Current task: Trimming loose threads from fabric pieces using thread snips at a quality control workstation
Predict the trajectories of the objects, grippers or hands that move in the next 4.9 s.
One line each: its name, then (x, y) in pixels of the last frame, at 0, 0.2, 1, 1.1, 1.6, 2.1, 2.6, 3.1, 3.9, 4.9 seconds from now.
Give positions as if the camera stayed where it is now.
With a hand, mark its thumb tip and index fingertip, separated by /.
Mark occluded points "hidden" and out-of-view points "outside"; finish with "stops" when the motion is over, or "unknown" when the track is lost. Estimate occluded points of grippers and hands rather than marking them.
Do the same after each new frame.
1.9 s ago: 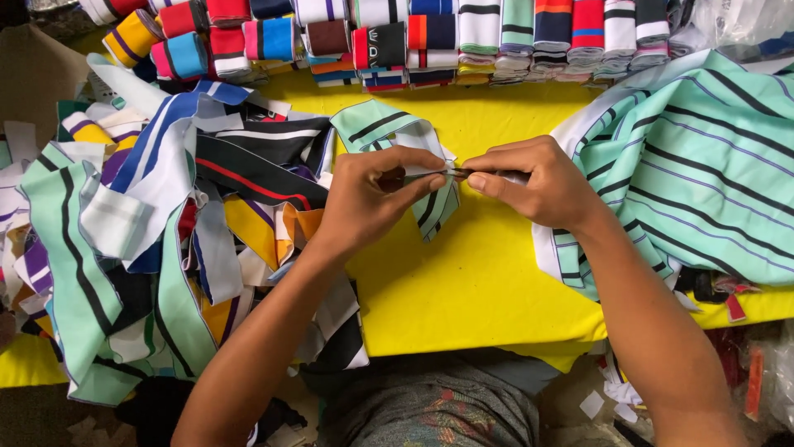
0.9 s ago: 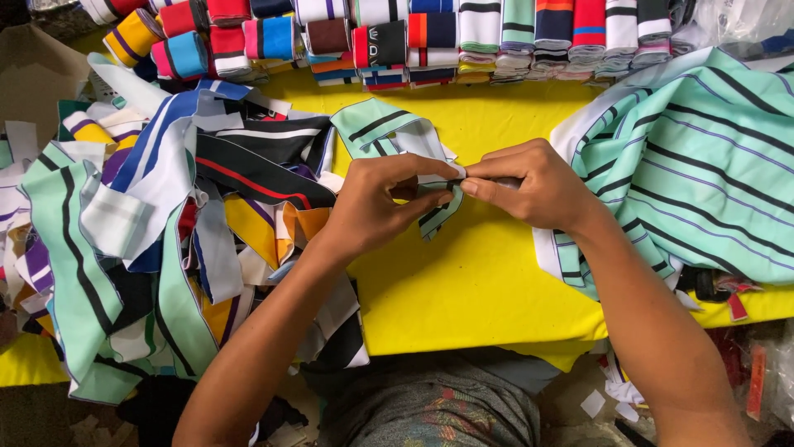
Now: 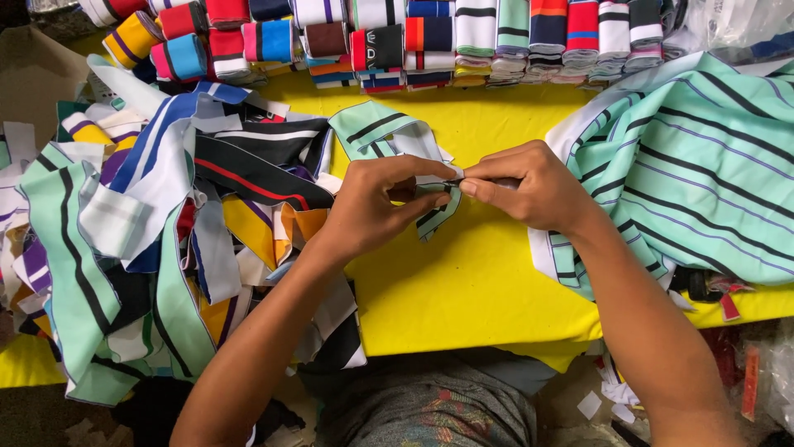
left hand: (447, 199)/(459, 170) (442, 186)/(451, 164) (438, 186)/(449, 162) (439, 186)/(450, 162) (444, 193)/(458, 164) (446, 193)/(457, 164) (442, 189)/(454, 162) (443, 189)/(456, 162) (436, 180)/(446, 159) (436, 184)/(448, 160)

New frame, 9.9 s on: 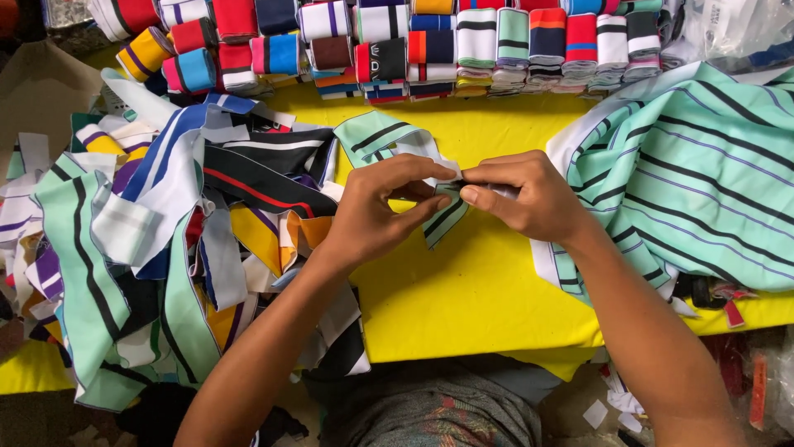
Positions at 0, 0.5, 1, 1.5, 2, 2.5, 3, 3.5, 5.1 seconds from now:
thread snips with white-wrapped handle: (491, 189) (491, 192) (494, 193) (495, 189) (494, 192) (493, 197) (491, 181) hidden (576, 187)
mint green collar strip with black stripe: (411, 151) (411, 153) (411, 152) (410, 152) (410, 153) (410, 157) (416, 169) (407, 156) (447, 166)
mint green striped shirt: (681, 187) (681, 187) (681, 187) (681, 187) (681, 187) (681, 187) (681, 187) (681, 187) outside
small white fabric scrap: hidden hidden hidden hidden hidden hidden (423, 161) (445, 197) (782, 141)
left hand: (447, 202)/(459, 171) (448, 211)/(462, 180) (448, 210)/(464, 177) (448, 208)/(464, 172) (447, 210)/(463, 174) (448, 211)/(464, 176) (427, 176)/(416, 175) (455, 196)/(449, 178) outside
right hand: (469, 187)/(452, 185) (465, 190)/(449, 186) (467, 193)/(452, 195) (468, 190)/(454, 190) (462, 190)/(450, 195) (462, 196)/(454, 200) (465, 177)/(471, 166) (461, 196)/(447, 183) (791, 125)/(792, 128)

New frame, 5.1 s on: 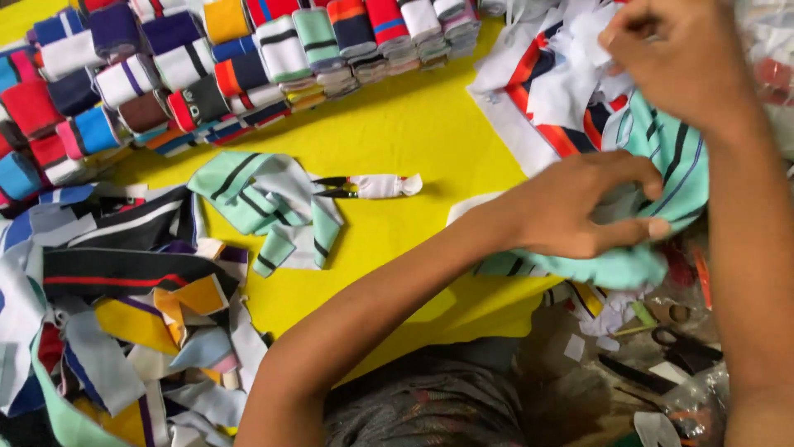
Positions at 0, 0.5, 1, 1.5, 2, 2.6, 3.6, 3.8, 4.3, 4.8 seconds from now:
thread snips with white-wrapped handle: (370, 187) (370, 187) (370, 187) (370, 187) (370, 187) (370, 187) (292, 213) (293, 210) (352, 129) (273, 221)
mint green collar strip with black stripe: (269, 202) (269, 202) (269, 202) (269, 202) (269, 202) (269, 202) (234, 225) (231, 232) (271, 190) (237, 206)
mint green striped shirt: (633, 211) (627, 208) (634, 204) (626, 202) (631, 156) (544, 181) stops
small white fabric scrap: (608, 52) (586, 39) hidden hidden hidden hidden hidden hidden hidden hidden
left hand: (655, 229)/(649, 208) (611, 233)/(614, 167) (618, 230)/(619, 170) (589, 248)/(609, 228) (575, 201)/(597, 168) (391, 207)/(396, 176) (293, 253)/(286, 264) (283, 242)/(275, 260) (295, 239)/(298, 233) (270, 236)/(313, 243)
right hand: (610, 35)/(611, 38) (588, 63)/(598, 30) unknown

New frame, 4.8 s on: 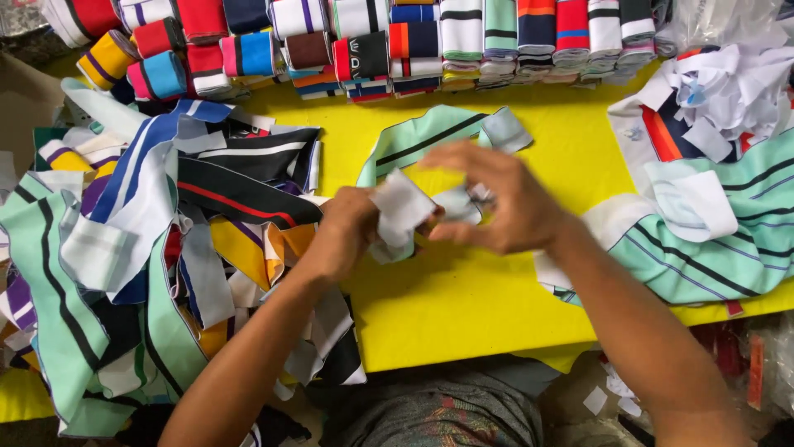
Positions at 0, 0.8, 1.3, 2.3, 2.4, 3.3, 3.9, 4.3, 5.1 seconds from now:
thread snips with white-wrapped handle: (481, 194) (494, 189) (486, 194) (466, 182) (464, 186) (467, 205) (472, 199) (472, 198) (467, 206)
mint green collar strip with black stripe: (416, 168) (418, 168) (418, 170) (407, 163) (404, 163) (401, 163) (400, 161) (399, 161) (391, 163)
left hand: (393, 204)/(424, 223) (430, 212)/(438, 200) (428, 221)/(407, 200) (419, 203)/(422, 167) (416, 200)/(418, 170) (418, 202)/(422, 165) (420, 205)/(424, 158) (420, 201)/(429, 183) (420, 203)/(427, 181)
right hand: (434, 226)/(424, 168) (448, 188)/(454, 209) (451, 191)/(430, 183) (448, 183)/(429, 165) (445, 191)/(430, 169) (452, 209)/(435, 197) (455, 200)/(446, 198) (455, 199)/(445, 198) (456, 207)/(445, 205)

